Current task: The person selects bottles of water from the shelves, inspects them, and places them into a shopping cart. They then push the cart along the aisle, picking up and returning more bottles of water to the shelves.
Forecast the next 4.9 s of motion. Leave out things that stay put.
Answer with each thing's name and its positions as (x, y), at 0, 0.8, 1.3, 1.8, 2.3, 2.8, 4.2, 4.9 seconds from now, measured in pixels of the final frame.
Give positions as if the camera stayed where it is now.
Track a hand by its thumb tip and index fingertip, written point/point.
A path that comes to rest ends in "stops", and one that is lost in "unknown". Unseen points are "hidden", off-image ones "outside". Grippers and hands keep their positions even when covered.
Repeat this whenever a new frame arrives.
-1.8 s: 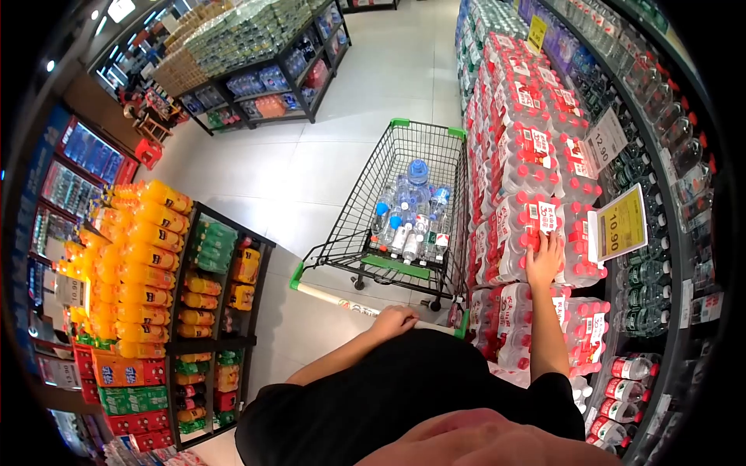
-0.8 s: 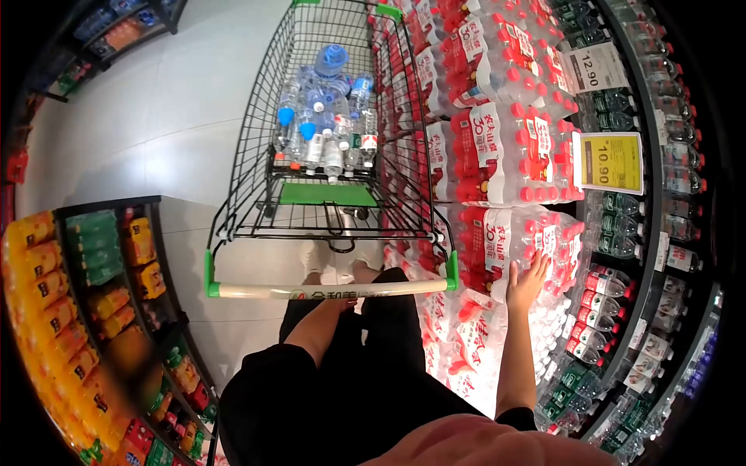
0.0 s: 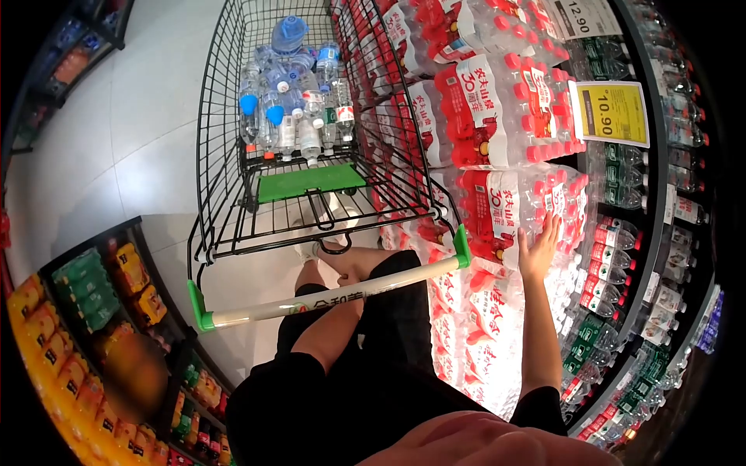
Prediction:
left hand: (359, 266)/(361, 269) (358, 262)/(359, 265) (366, 263)/(365, 265) (362, 290)/(359, 288) (437, 320)/(443, 310) (574, 350)/(572, 344) (569, 294)/(553, 262) (474, 157)/(469, 162)
right hand: (521, 230)/(551, 213) (521, 229)/(551, 213) (521, 230)/(551, 212) (522, 234)/(554, 216) (529, 243)/(561, 223) (531, 248)/(563, 226) (544, 199)/(562, 192) (546, 199)/(560, 190)

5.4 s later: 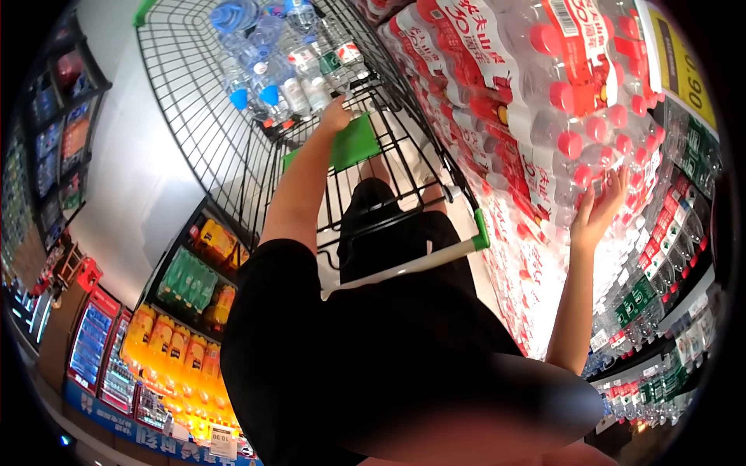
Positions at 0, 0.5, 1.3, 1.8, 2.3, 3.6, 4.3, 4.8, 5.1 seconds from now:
green-label water bottle with white cap: (331, 66) (328, 68) (340, 84) (437, 280) (525, 379) (457, 397) (672, 269) (698, 213) (698, 201)
left hand: (347, 109)/(342, 94) (371, 91)/(356, 90) (346, 87)/(340, 85) (442, 331)/(427, 317) (524, 457)/(538, 417) (474, 426)/(485, 415) (485, 301)/(486, 302) (468, 301)/(469, 308) (476, 298)/(466, 301)
right hand: (592, 185)/(615, 170) (592, 189)/(617, 172) (595, 196)/(621, 186) (595, 211)/(620, 197) (552, 381)/(523, 367) (428, 398)/(448, 361) (664, 254)/(686, 267) (689, 194)/(695, 211) (686, 182)/(692, 199)

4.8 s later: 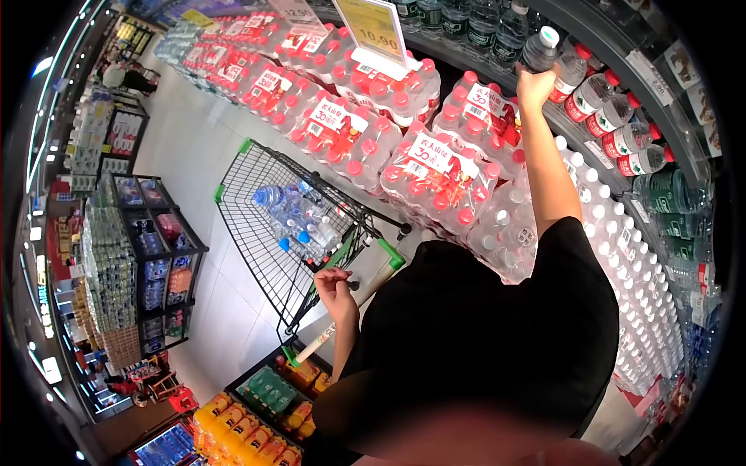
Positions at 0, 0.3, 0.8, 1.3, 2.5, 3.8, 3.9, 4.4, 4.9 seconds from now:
wire shopping cart with green trim: (305, 233) (305, 233) (305, 233) (305, 233) (297, 241) (308, 259) (309, 261) (323, 286) (333, 304)
left hand: (344, 277)/(332, 272) (345, 272)/(331, 270) (333, 281)/(318, 278) (286, 308)/(297, 307) (315, 316)/(309, 311) (330, 330)/(325, 320) (334, 331)/(330, 322) (361, 353)/(356, 346) (363, 363)/(360, 358)
right hand: (517, 62)/(549, 56) (520, 60)/(551, 55) (495, 104)/(518, 95) (340, 236)/(333, 223) (366, 307)/(351, 271) (392, 304)/(384, 290) (396, 305)/(389, 291) (425, 319)/(418, 308) (429, 334)/(410, 324)

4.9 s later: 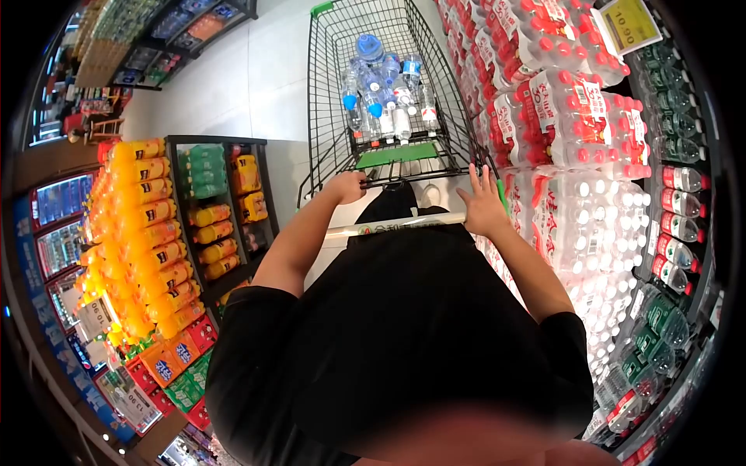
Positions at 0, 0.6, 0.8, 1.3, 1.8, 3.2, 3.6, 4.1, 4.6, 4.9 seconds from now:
wire shopping cart with green trim: (385, 116) (373, 94) (368, 87) (372, 78) (370, 66) (401, 19) stops
clear water bottle with orange cap: (372, 126) (372, 126) (372, 126) (362, 121) (361, 104) (484, 146) (459, 117) (460, 86) (458, 87) (455, 81)
left hand: (363, 192)/(362, 186) (355, 127)/(350, 134) (362, 112)/(355, 112) (369, 105)/(355, 101) (350, 76)/(347, 87) (547, 135)/(549, 115) (518, 79)/(522, 79) (404, 40)/(409, 36) (396, 41)/(404, 39) (398, 34)/(405, 33)
right hand: (471, 214)/(461, 190) (450, 187)/(445, 164) (446, 174)/(444, 159) (442, 151)/(443, 145) (434, 137)/(435, 127) (557, 178)/(536, 168) (514, 138)/(487, 127) (465, 73)/(423, 67) (442, 64)/(406, 60) (453, 57)/(412, 54)

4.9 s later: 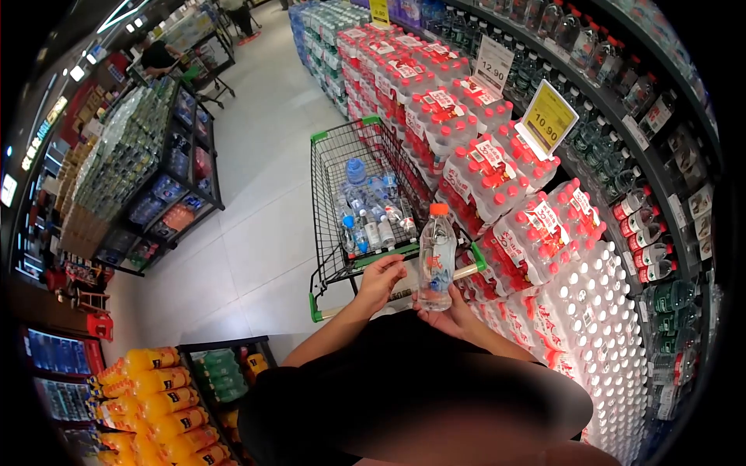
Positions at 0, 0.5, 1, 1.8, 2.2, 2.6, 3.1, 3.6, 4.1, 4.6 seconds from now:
clear water bottle with orange cap: (436, 259) (462, 231) (503, 211) (505, 219) (505, 221) (511, 217) (507, 213) (490, 217) (481, 220) (542, 236)
left hand: (399, 263)/(402, 258) (430, 246)/(427, 235) (470, 230)/(466, 215) (476, 234)/(472, 213) (487, 232)/(481, 213) (483, 221)/(482, 210) (486, 221)/(484, 206) (457, 203)/(469, 207) (495, 218)/(485, 200) (541, 232)/(545, 215)
right hand: (453, 282)/(420, 285) (484, 252)/(451, 258) (525, 233)/(492, 235) (522, 244)/(495, 233) (521, 248)/(496, 234) (528, 244)/(498, 233) (525, 238)/(497, 226) (508, 241)/(482, 233) (490, 246)/(472, 242) (516, 249)/(529, 225)

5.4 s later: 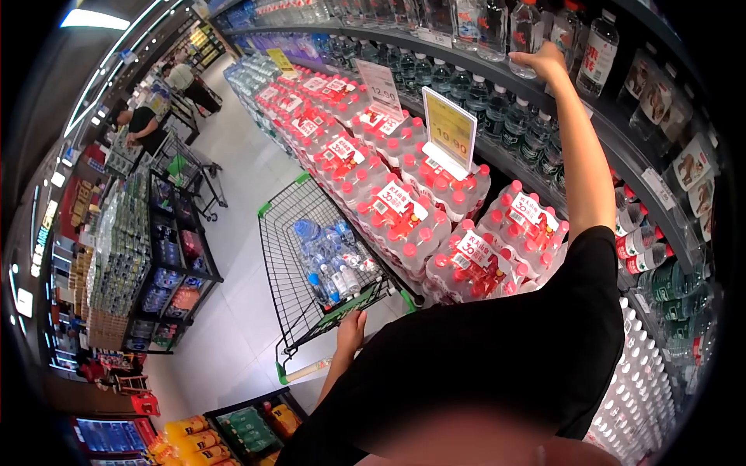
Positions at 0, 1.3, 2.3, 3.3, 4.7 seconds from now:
wire shopping cart with green trim: (326, 268) (313, 293) (296, 288) (311, 282) (314, 270)
clear water bottle with orange cap: (319, 292) (319, 292) (319, 292) (310, 295) (406, 216)
left hand: (365, 313)/(363, 319) (331, 335)/(330, 341) (311, 326)/(311, 329) (322, 303)/(322, 303) (320, 231)/(332, 229)
right hand: (512, 55)/(535, 55) (390, 317)/(380, 302) (359, 317)/(353, 302) (362, 285)/(360, 281) (408, 254)/(422, 213)

